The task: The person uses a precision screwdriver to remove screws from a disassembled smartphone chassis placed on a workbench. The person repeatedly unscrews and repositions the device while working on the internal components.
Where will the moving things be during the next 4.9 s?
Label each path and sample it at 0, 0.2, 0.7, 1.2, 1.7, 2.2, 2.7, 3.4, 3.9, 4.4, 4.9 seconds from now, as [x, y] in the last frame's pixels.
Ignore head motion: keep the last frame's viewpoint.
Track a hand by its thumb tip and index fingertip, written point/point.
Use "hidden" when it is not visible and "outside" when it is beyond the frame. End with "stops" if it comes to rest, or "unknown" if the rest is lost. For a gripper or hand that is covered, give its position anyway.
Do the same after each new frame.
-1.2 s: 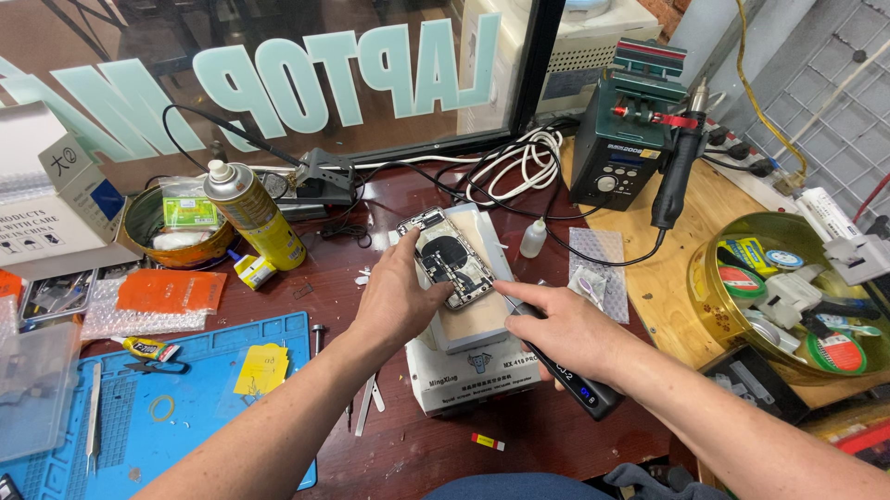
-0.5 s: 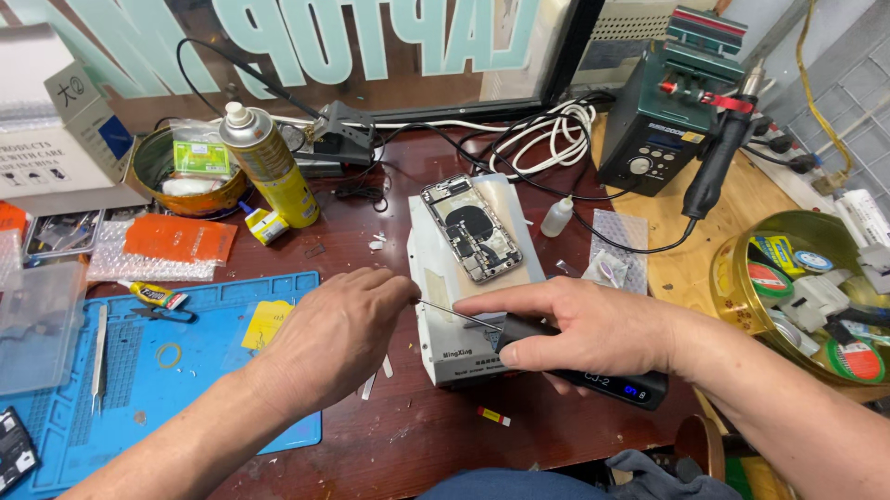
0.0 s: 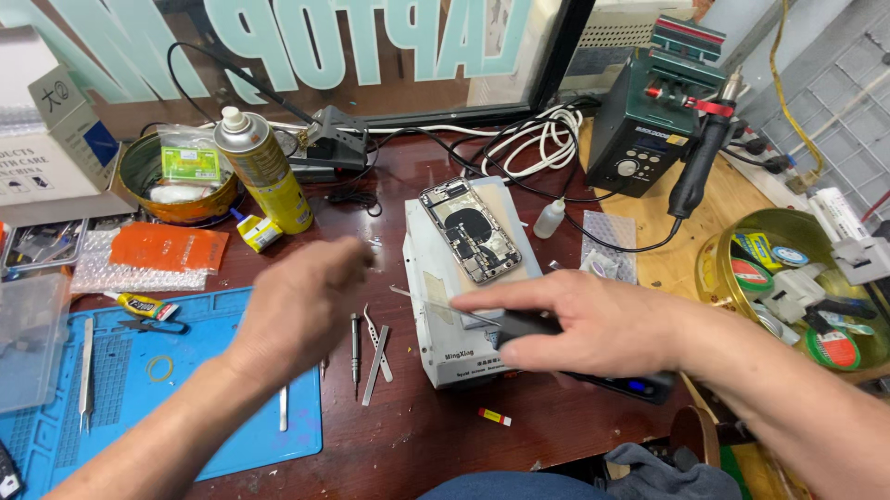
black electric precision screwdriver: [573, 354] [665, 346] [634, 322] [546, 288] [550, 291] [549, 293] [542, 299] [551, 285] [545, 286] [543, 289] [550, 295]
left hand: [344, 277]/[360, 262] [286, 245]/[287, 244] [341, 278]/[320, 239] [430, 210]/[421, 189] [433, 213]/[428, 191] [432, 214]/[427, 199] stops
right hand: [518, 357]/[463, 301] [592, 331]/[563, 276] [577, 270]/[567, 237] [496, 249]/[483, 224] [496, 248]/[488, 224] [495, 250]/[484, 227] [481, 258]/[466, 230] [496, 247]/[486, 220] [493, 246]/[482, 219] [495, 248]/[480, 219] [496, 252]/[486, 224]

